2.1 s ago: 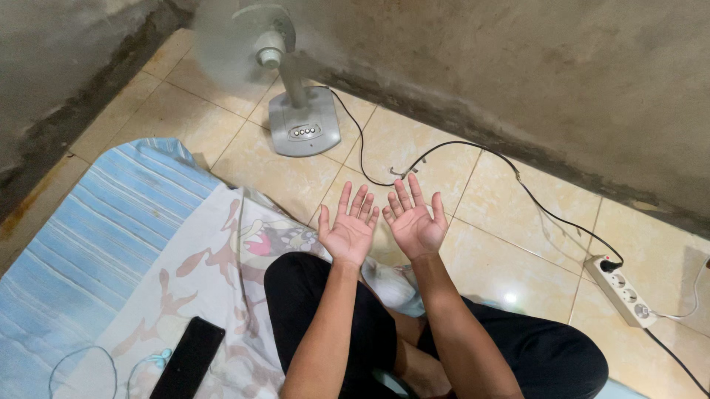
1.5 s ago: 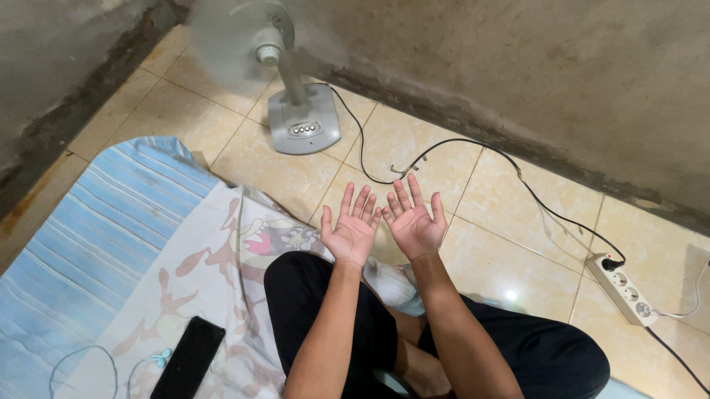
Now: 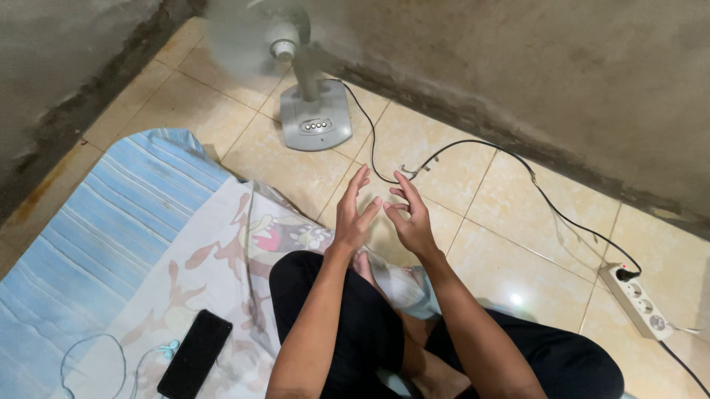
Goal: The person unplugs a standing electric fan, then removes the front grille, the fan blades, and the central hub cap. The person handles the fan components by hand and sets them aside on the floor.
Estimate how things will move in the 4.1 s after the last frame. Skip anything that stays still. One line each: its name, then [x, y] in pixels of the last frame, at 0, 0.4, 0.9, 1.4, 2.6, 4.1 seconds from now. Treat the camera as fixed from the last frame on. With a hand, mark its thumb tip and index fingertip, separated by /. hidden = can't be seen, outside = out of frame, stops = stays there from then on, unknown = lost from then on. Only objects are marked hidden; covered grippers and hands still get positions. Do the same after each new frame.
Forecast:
left hand: [379, 200]/[364, 165] [357, 185]/[342, 156] [327, 163]/[313, 142] [321, 157]/[305, 141] [320, 163]/[304, 148] [322, 164]/[303, 142]
right hand: [386, 207]/[396, 173] [361, 192]/[365, 159] [337, 167]/[337, 138] [324, 161]/[322, 136] [337, 166]/[323, 136] [324, 165]/[320, 133]

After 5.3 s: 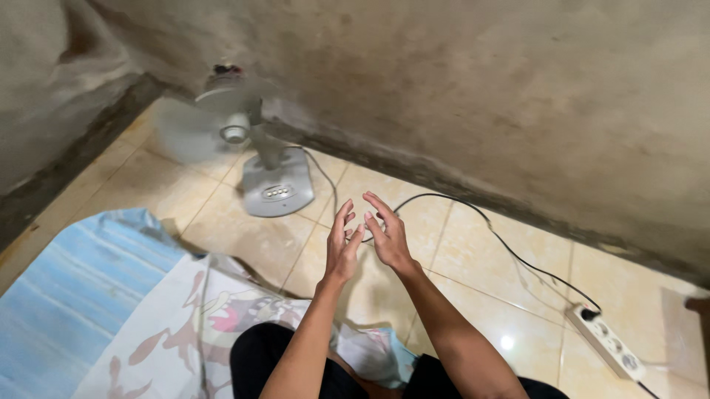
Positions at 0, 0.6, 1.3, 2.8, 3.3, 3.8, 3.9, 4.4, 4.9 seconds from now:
black plug with cord: [589, 314] [589, 314] [589, 314] [561, 300] [566, 298] [558, 303] stops
white power strip: [607, 342] [607, 342] [607, 342] [607, 342] [598, 325] [598, 323] [598, 324] [597, 328] [594, 329]
left hand: [363, 227]/[350, 202] [454, 245]/[443, 215] [557, 290]/[549, 259] [525, 310]/[520, 287] [522, 320]/[518, 296] [549, 320]/[552, 290] [551, 318]/[555, 288] [539, 313]/[551, 295] [541, 312]/[551, 295]
right hand: [367, 214]/[366, 195] [465, 241]/[464, 221] [561, 285]/[565, 264] [555, 307]/[564, 296] [559, 301]/[567, 293] [548, 305]/[559, 297] [545, 309]/[558, 301] [550, 310]/[559, 303] [551, 312]/[557, 305]

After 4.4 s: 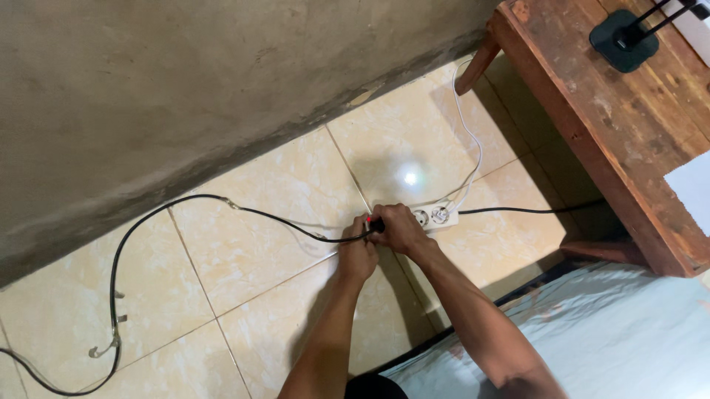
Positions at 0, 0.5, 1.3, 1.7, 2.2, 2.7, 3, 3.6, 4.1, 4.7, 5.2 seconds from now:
black plug with cord: [376, 226] [376, 226] [382, 217] [371, 222] [347, 251] [330, 260] [325, 261] [337, 274] stops
white power strip: [417, 218] [416, 219] [437, 217] [438, 216] [395, 226] [399, 214] [399, 214] [420, 227] stops
left hand: [368, 241]/[365, 215] [370, 239]/[366, 214] [369, 234]/[364, 218] [394, 242]/[371, 207] [355, 254]/[345, 243] [335, 263]/[327, 253] [330, 265]/[319, 251] [323, 270]/[296, 256] [332, 289]/[312, 257] [289, 328]/[264, 279] [186, 371]/[159, 318]
right hand: [373, 235]/[375, 221] [374, 235]/[375, 224] [375, 227]/[380, 214] [368, 235]/[371, 209] [394, 248]/[380, 208] [392, 228]/[389, 198] [392, 229]/[390, 198] [386, 234]/[394, 202] [381, 260]/[390, 224] [347, 290]/[354, 242] [249, 331]/[250, 270]

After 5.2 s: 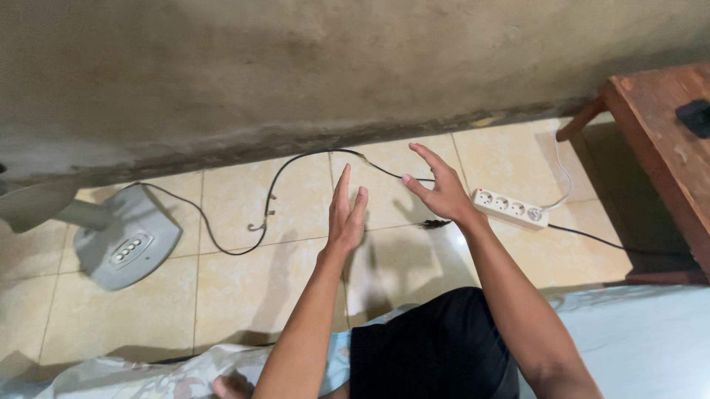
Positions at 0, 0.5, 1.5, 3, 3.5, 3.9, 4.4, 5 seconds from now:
grey three-blade fan propeller: [28, 205] [28, 205] [28, 205] outside outside outside outside outside
left hand: [365, 188]/[346, 164] [284, 192]/[263, 169] [65, 257]/[26, 238] outside outside outside [16, 192]/outside [10, 181]/outside
right hand: [404, 179]/[413, 145] [328, 178]/[332, 138] [147, 216]/[133, 171] [89, 150]/[71, 142] [71, 127]/[63, 121] [46, 123]/[36, 117] [130, 143]/[128, 127] [225, 219]/[225, 221]

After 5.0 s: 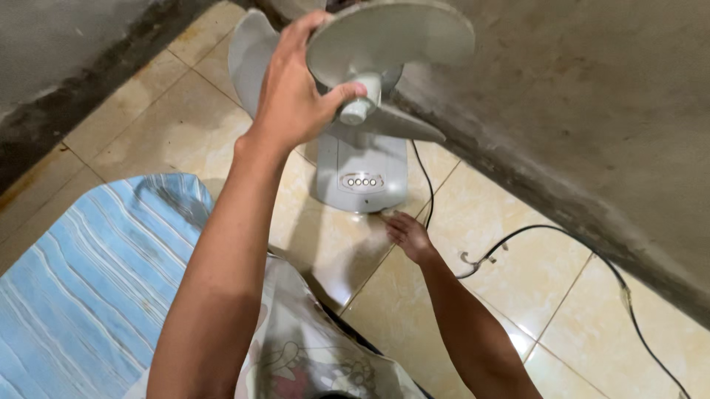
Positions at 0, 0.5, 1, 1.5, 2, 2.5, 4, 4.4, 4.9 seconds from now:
grey electric fan body with button base: [361, 142] [357, 134] [360, 144] [370, 186] [399, 233] [439, 268] [489, 304] [503, 327] [539, 341]
grey three-blade fan propeller: [361, 82] [356, 74] [334, 74] [350, 103] [374, 176] [434, 241] [479, 263] [467, 255] [469, 258]
round grey hub cap: [354, 113] [350, 106] [331, 106] [355, 136] [385, 205] [451, 273] [503, 290] [490, 278] [516, 309]
left hand: [364, 89]/[325, 15] [360, 89]/[336, 12] [334, 87]/[297, 16] [357, 116]/[315, 53] [383, 183]/[339, 141] [442, 254]/[390, 204] [434, 260]/[427, 230] [420, 264]/[417, 237] [418, 277]/[415, 249]
right hand: [404, 212]/[395, 209] [385, 198]/[375, 200] [386, 212]/[396, 211] [420, 248]/[424, 256] [473, 299]/[469, 306] [521, 336]/[513, 332] [579, 364]/[629, 348] [545, 329]/[572, 294] [481, 315]/[532, 284]

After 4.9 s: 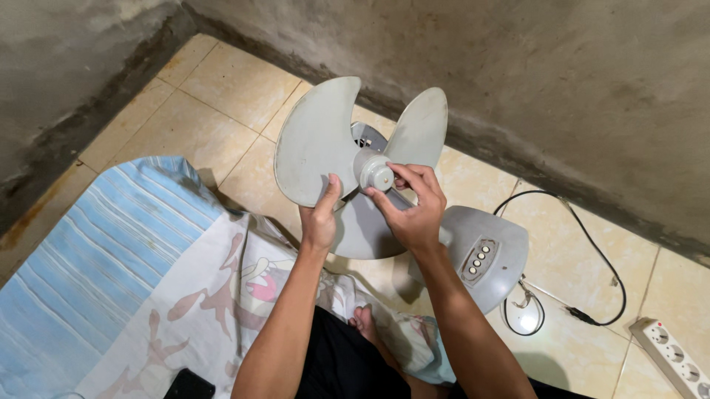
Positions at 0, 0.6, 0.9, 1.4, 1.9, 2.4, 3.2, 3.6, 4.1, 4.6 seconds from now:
left hand: [333, 180]/[333, 167] [335, 182]/[334, 171] [334, 184]/[334, 174] [336, 188]/[333, 174] [340, 193]/[338, 183] [337, 193]/[333, 181] [338, 198]/[335, 190] [340, 201]/[337, 189] [342, 202]/[339, 191] [349, 194]/[344, 176]
right hand: [368, 192]/[391, 164] [367, 192]/[388, 161] [368, 197]/[378, 166] [367, 198]/[381, 168] [365, 196]/[382, 170] [366, 200]/[370, 166] [363, 199]/[380, 173] [363, 196]/[384, 173] [366, 188]/[389, 176] [370, 180]/[394, 186]

